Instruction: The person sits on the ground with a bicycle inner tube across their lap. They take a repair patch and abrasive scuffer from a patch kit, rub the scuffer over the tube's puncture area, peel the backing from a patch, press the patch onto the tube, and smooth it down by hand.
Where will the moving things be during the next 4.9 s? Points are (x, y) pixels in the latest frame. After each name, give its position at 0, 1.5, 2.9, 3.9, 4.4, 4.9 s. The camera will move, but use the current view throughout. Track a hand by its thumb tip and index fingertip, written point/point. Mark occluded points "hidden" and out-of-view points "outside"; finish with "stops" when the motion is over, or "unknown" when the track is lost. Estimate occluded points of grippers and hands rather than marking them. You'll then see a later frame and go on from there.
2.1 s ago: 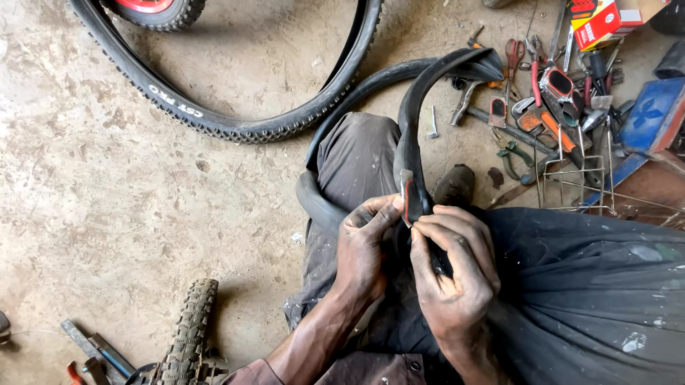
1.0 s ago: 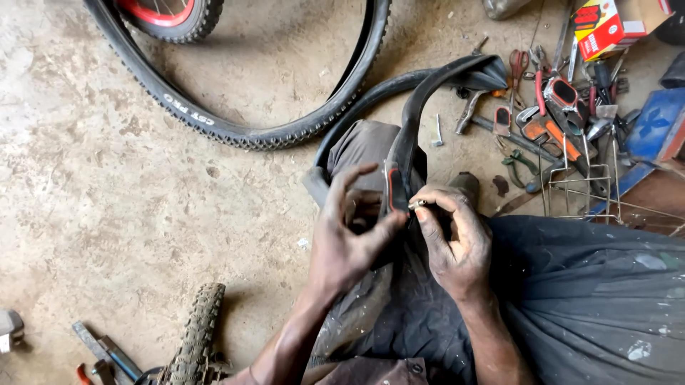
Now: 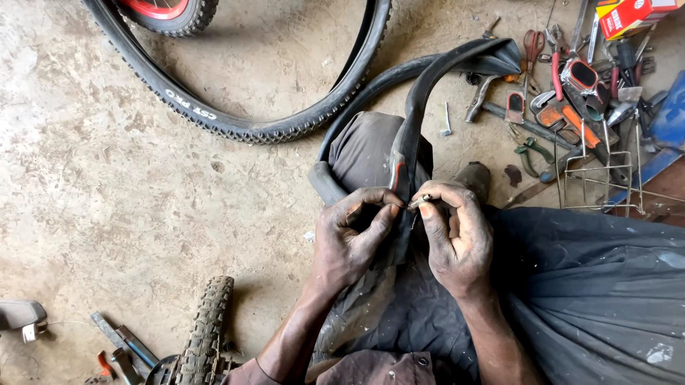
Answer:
black bicycle inner tube: (408, 139) (404, 142) (395, 142) (390, 138) (387, 140) (390, 147)
oval red-edged patch with clear film: (397, 176) (395, 185) (388, 187) (388, 180) (385, 181) (383, 183)
foil-backed black and orange patch strip: hidden hidden (341, 207) (347, 208) (345, 205) (355, 201)
left hand: (398, 210)/(402, 206) (390, 204)/(388, 192) (390, 205)/(386, 200) (391, 206)/(389, 193) (388, 196)/(384, 189) (393, 202)/(388, 209)
right hand: (426, 202)/(422, 196) (415, 209)/(414, 200) (406, 203)/(404, 205) (397, 217)/(395, 211) (405, 198)/(399, 190) (401, 203)/(394, 198)

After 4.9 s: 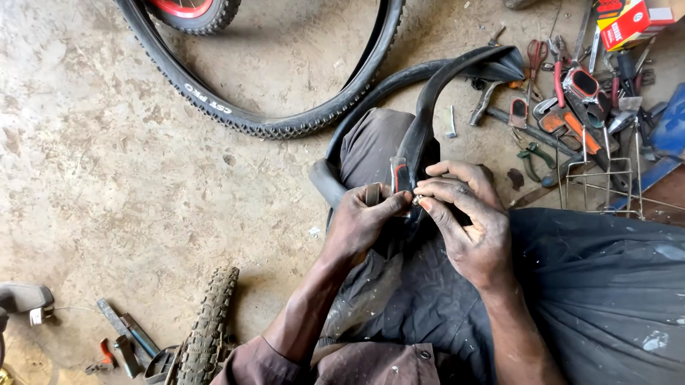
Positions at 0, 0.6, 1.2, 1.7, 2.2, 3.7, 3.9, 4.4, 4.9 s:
black bicycle inner tube: (413, 142) (414, 143) (422, 137) (424, 141) (449, 151) (461, 153) (450, 155) (436, 152) (410, 125)
oval red-edged patch with clear film: (401, 179) (399, 181) (403, 181) (405, 182) (418, 193) (417, 183) (425, 201) (422, 202) (394, 166)
foil-backed black and orange patch strip: (372, 195) (366, 196) hidden hidden hidden hidden hidden hidden (354, 179)
left hand: (411, 197)/(404, 205) (408, 192)/(401, 205) (400, 190)/(400, 192) (406, 192)/(403, 186) (425, 204)/(424, 200) (428, 188)/(422, 200) (422, 204)/(421, 211) (420, 213)/(420, 203) (397, 179)/(392, 173)
right hand: (425, 194)/(418, 189) (419, 197)/(412, 190) (420, 214)/(415, 206) (431, 175)/(413, 194) (429, 167)/(426, 174) (427, 181)/(435, 196) (446, 172)/(446, 187) (431, 174)/(435, 171) (423, 173)/(409, 160)

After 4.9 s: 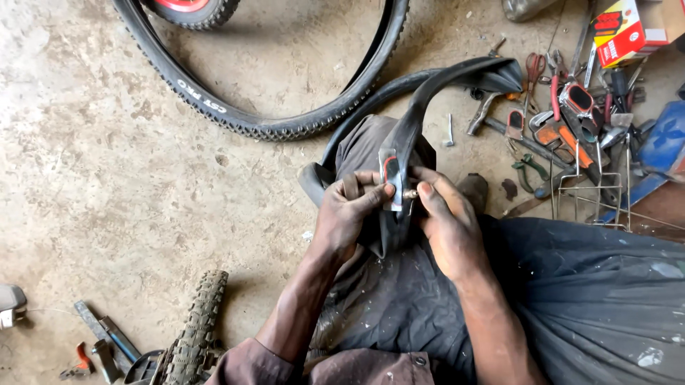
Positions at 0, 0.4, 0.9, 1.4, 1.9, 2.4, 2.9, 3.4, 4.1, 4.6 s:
black bicycle inner tube: (407, 134) (399, 128) (391, 113) (390, 110) (380, 111) (381, 111) (376, 117) (388, 121) (378, 127) (383, 125)
oval red-edged patch with clear film: (391, 174) (392, 166) (387, 149) (388, 144) (386, 145) (388, 150) (384, 155) (390, 161) (377, 175) (380, 171)
foil-backed black and orange patch strip: (350, 187) (348, 181) (348, 159) (354, 155) (352, 159) (347, 159) (343, 160) (353, 167) (350, 231) (351, 235)
left hand: (393, 188)/(388, 181) (393, 178)/(386, 172) (384, 157)/(382, 158) (393, 155)/(387, 158) (390, 157)/(385, 161) (385, 156)/(381, 160) (379, 157)/(377, 160) (388, 164)/(384, 168) (381, 249)/(373, 220) (379, 243)/(369, 209)
right hand: (419, 182)/(405, 168) (423, 188)/(414, 165) (407, 192)/(423, 168) (385, 177)/(404, 174) (400, 175)/(409, 176) (404, 181)/(411, 180) (459, 184)/(464, 180) (405, 175)/(407, 167) (399, 201)/(400, 191) (398, 201)/(407, 199)

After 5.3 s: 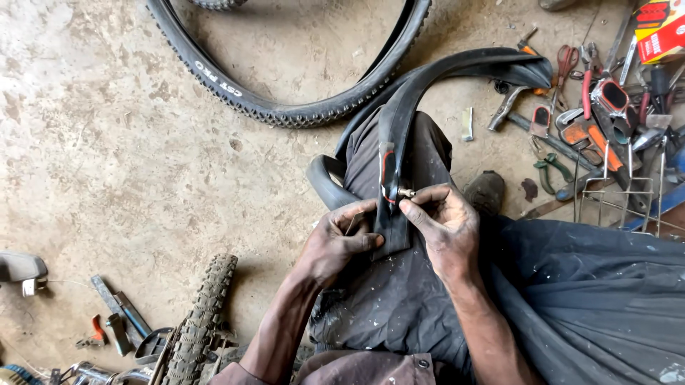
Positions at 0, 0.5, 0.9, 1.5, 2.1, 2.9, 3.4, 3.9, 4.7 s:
black bicycle inner tube: (395, 124) (394, 126) (393, 126) (382, 126) (379, 124) (371, 116) (368, 122) (376, 122) (414, 84)
oval red-edged patch with clear film: (389, 174) (387, 176) (387, 173) (386, 170) (381, 142) stops
foil-backed black and orange patch strip: (353, 224) (352, 219) (354, 224) (343, 232) (343, 204) (382, 216) (403, 195) (395, 200) (404, 190)
left hand: (383, 247)/(383, 204) (383, 238)/(384, 202) (384, 236)/(384, 204) (379, 240)/(371, 204) (346, 213)/(373, 197) (357, 237)/(358, 204) (366, 230)/(361, 208) (380, 225)/(377, 196) (378, 232)/(396, 225)
right hand: (402, 205)/(413, 205) (402, 207)/(413, 206) (398, 201)/(412, 208) (402, 199)/(407, 200) (426, 162)/(421, 161) (407, 221)/(409, 228) (410, 216)/(419, 218) (400, 211)/(398, 221) (404, 218)/(410, 227)

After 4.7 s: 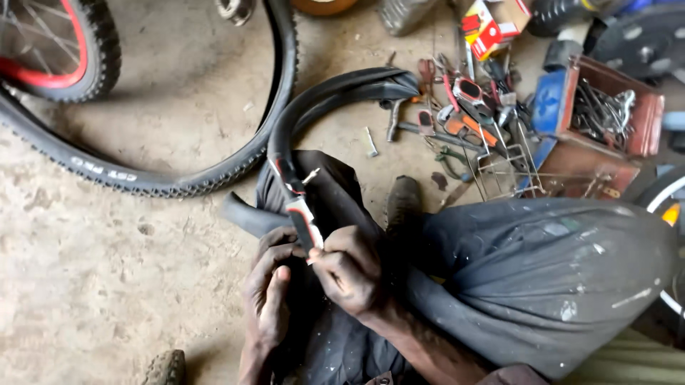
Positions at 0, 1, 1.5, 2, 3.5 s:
black bicycle inner tube: (281, 134) (318, 98) (303, 77) (247, 112) (241, 125)
foil-backed black and orange patch strip: (304, 226) (327, 222) (351, 169) (301, 183) (315, 191)
red-handled scissors: (427, 77) (427, 77) (448, 98) (470, 118) (389, 205)
left hand: (287, 271)/(309, 258) (329, 244)/(326, 235) (347, 194)/(351, 201) (301, 205)/(308, 205) (306, 209)/(312, 214)
right hand: (312, 251)/(316, 258) (479, 45)/(474, 40) outside (522, 138)/(510, 101) (401, 239)/(381, 201)

